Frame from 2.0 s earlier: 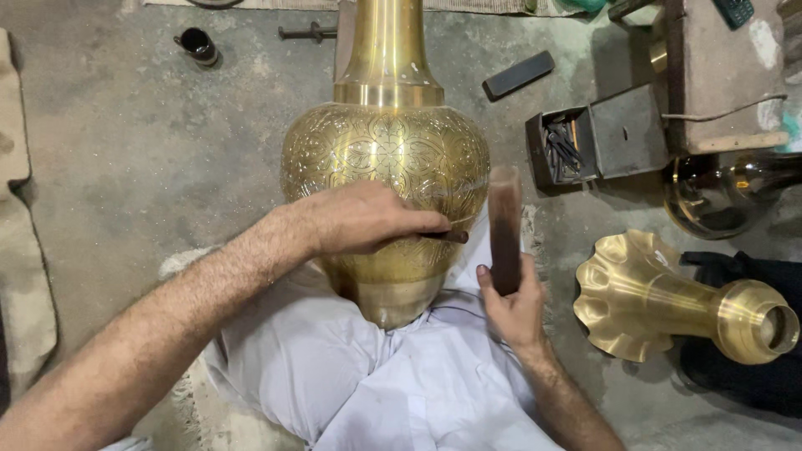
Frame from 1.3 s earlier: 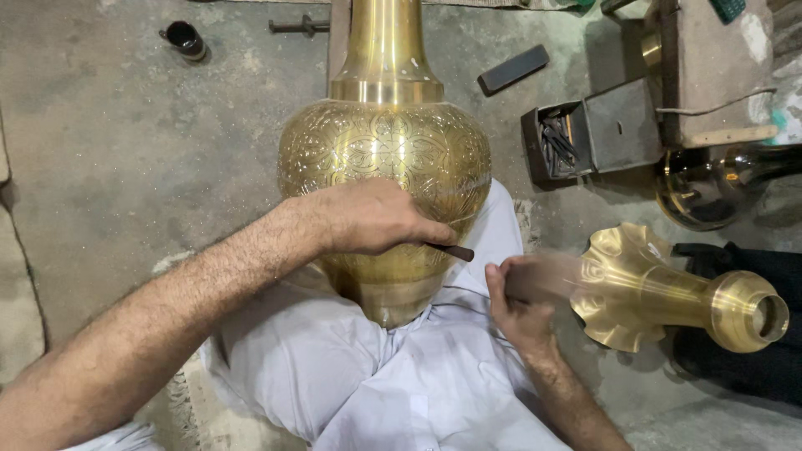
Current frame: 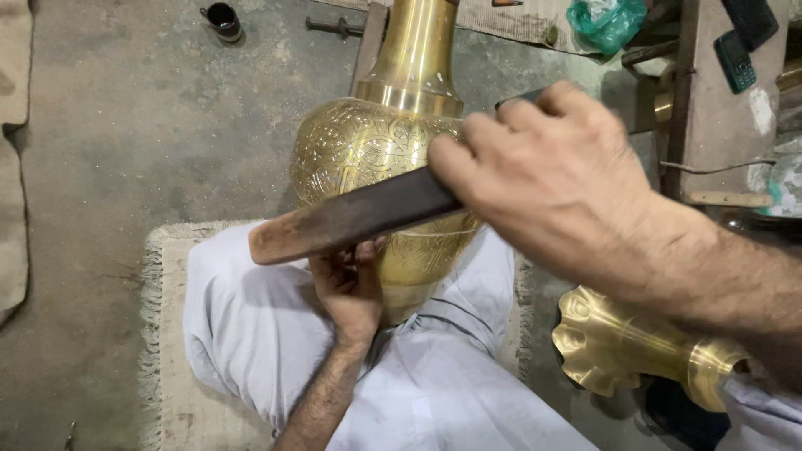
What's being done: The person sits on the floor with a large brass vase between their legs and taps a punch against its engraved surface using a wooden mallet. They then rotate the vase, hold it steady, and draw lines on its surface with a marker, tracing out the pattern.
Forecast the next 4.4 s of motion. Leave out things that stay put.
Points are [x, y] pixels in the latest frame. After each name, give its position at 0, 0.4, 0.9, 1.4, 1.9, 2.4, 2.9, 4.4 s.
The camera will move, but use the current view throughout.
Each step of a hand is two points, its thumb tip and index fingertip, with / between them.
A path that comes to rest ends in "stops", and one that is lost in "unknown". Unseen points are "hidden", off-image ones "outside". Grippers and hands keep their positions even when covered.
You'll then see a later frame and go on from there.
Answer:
large engraved brass vase: [386, 163] [386, 163] [386, 163] [386, 163] [386, 163] [386, 163] [386, 163] [468, 148]
flat dark wooden mallet: [395, 204] [390, 167] [311, 239] [367, 192] [375, 189] [313, 245] [335, 224] [517, 300]
small dark metal punch: [347, 257] [355, 241] [357, 244] [359, 247] [361, 245] hidden hidden [456, 243]
left hand: [365, 245]/[348, 233] [371, 245]/[344, 235] [378, 251]/[355, 241] [376, 238]/[372, 217] [378, 239]/[372, 221] [380, 255]/[356, 244] [354, 249]/[328, 241] [446, 251]/[449, 237]
right hand: [464, 173]/[479, 149] [452, 146]/[454, 112] [366, 218]/[380, 179] [447, 166]/[449, 133] [444, 159]/[449, 133] [394, 209]/[380, 174] [394, 194]/[407, 146] [504, 296]/[527, 292]

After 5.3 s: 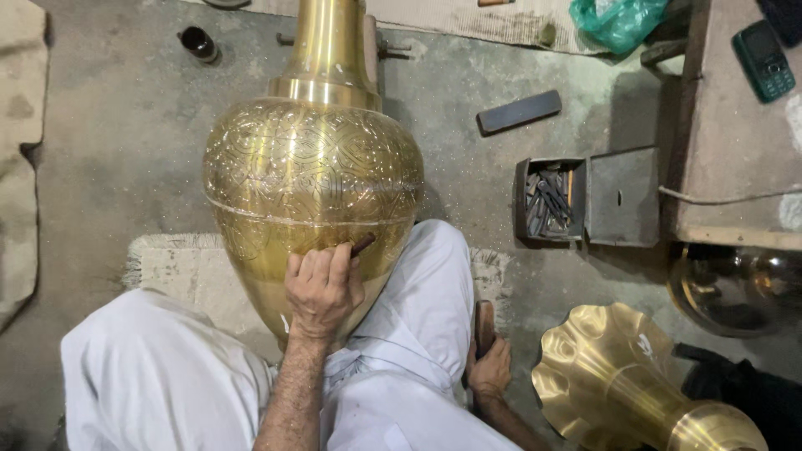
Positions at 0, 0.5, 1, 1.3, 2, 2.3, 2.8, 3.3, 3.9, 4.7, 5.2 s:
large engraved brass vase: [313, 173] [303, 165] [285, 190] [313, 196] [303, 183] [265, 178] [243, 178] [298, 165] [306, 162] [307, 170] [294, 175]
flat dark wooden mallet: [484, 336] [482, 336] [469, 366] stops
small dark metal punch: [361, 244] [369, 224] [345, 260] [196, 266] [256, 328] [243, 330] [141, 408] hidden hidden hidden [165, 304]
left hand: [351, 255]/[346, 242] [358, 239]/[353, 223] [332, 268]/[327, 253] [196, 259]/[211, 259] [253, 327]/[261, 331] [238, 348]/[241, 349] [150, 375]/[161, 382] [214, 360]/[215, 371] [236, 357]/[232, 361] [230, 345]/[218, 343] [177, 294]/[185, 280]
right hand: [467, 331]/[495, 329] [467, 333]/[495, 324] [318, 343]/[349, 290] [292, 353]/[299, 319] [277, 354]/[298, 320] [274, 372]/[271, 348] [296, 391]/[290, 373] [306, 380]/[301, 357] [305, 381]/[297, 361] [299, 383]/[296, 353] [279, 402]/[292, 361]

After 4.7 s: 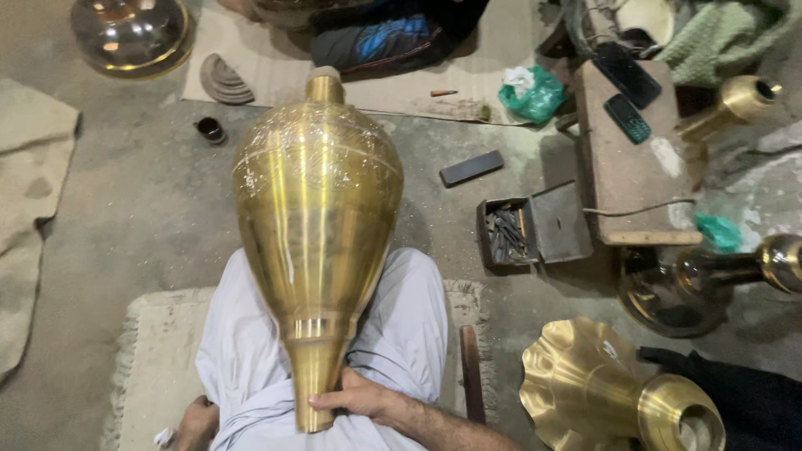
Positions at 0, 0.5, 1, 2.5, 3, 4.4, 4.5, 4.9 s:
large engraved brass vase: [317, 210] [309, 213] [293, 219] [315, 230] stops
small dark metal punch: hidden [192, 340] [211, 328] [215, 296] [184, 303] [189, 364] [189, 371] [193, 383]
left hand: [240, 384]/[226, 387] [200, 328]/[205, 319] [210, 315]/[215, 307] [213, 291]/[217, 286] [181, 301]/[173, 289] [189, 366]/[177, 353] [190, 371]/[178, 360] [194, 381]/[182, 365]
right hand: [313, 400]/[306, 380] [295, 420]/[302, 387] [342, 443]/[351, 400] [419, 346]/[429, 334] [426, 339]/[431, 322] [419, 321]/[426, 308] [417, 323]/[422, 308] [421, 332]/[426, 324]

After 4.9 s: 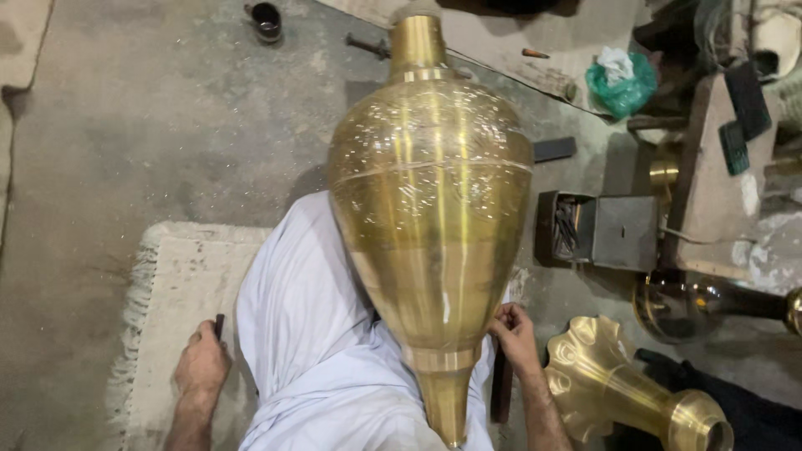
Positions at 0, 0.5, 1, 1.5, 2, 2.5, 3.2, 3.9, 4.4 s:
large engraved brass vase: [430, 200] [430, 200] [430, 200] [434, 196] [439, 197] [445, 198] [461, 203] [442, 206] [442, 206]
small dark metal punch: [218, 328] [130, 382] hidden hidden hidden hidden hidden [216, 373] [216, 373]
white marker pen: hidden hidden hidden hidden hidden hidden hidden [502, 379] [465, 383]
open grey metal toolbox: [597, 231] [597, 231] [597, 231] [597, 231] [572, 254] stops
left hand: [230, 331]/[213, 310] [149, 385]/[131, 375] [249, 319]/[234, 308] [396, 219]/[386, 214] unknown
right hand: [486, 315]/[493, 308] [484, 314]/[493, 308] [545, 278]/[549, 272] [567, 241]/[566, 237] [516, 272]/[528, 252] [533, 245]/[530, 238] [530, 234]/[530, 227] [478, 363]/[495, 359] [445, 386]/[454, 378]

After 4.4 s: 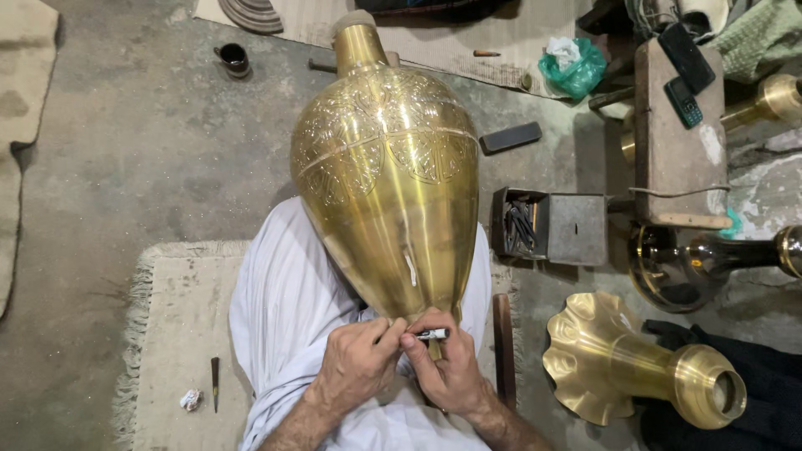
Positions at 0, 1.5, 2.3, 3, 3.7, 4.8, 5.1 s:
large engraved brass vase: [388, 182] [388, 180] [388, 173] [376, 182] [383, 187] [394, 159] [394, 159]
white marker pen: [429, 335] [468, 367] [442, 372] [531, 222] hidden [492, 223] [480, 209]
left hand: [398, 344]/[401, 320] [411, 354]/[395, 339] [403, 368]/[398, 334] [303, 273]/[301, 271] [277, 116]/[294, 136] [260, 233]/[268, 252] [260, 231]/[267, 251]
right hand: [408, 338]/[415, 329] [480, 358]/[470, 362] [459, 361]/[448, 368] [530, 232]/[524, 214] [481, 156]/[472, 140] [494, 228]/[489, 216] [473, 210]/[470, 203]

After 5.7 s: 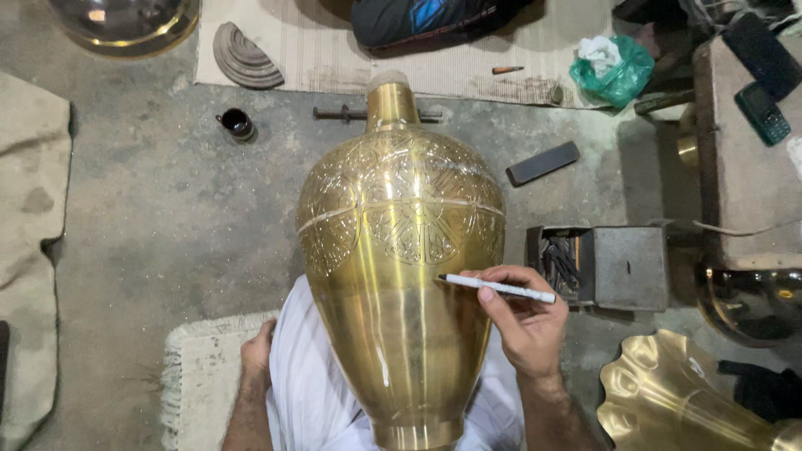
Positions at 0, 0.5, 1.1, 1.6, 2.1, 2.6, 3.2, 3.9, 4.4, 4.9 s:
white marker pen: [497, 288] [496, 293] [487, 282] [490, 284] [489, 286] [489, 289] [487, 288] [486, 296] [486, 305] [483, 296]
left hand: [276, 307]/[286, 327] [272, 290]/[270, 298] [393, 238]/[383, 231] [391, 239]/[382, 232] [388, 238]/[381, 235] [387, 238]/[380, 234] [386, 237]/[380, 235] [385, 235]/[378, 233] [385, 235]/[379, 231] [386, 231]/[380, 224]
right hand: [486, 292]/[488, 279] [484, 297]/[487, 283] [473, 284]/[478, 269] [475, 283]/[482, 271] [473, 286]/[480, 273] [473, 287]/[479, 275] [471, 287]/[479, 274] [469, 296]/[477, 284] [468, 304]/[475, 292] [467, 294]/[471, 285]

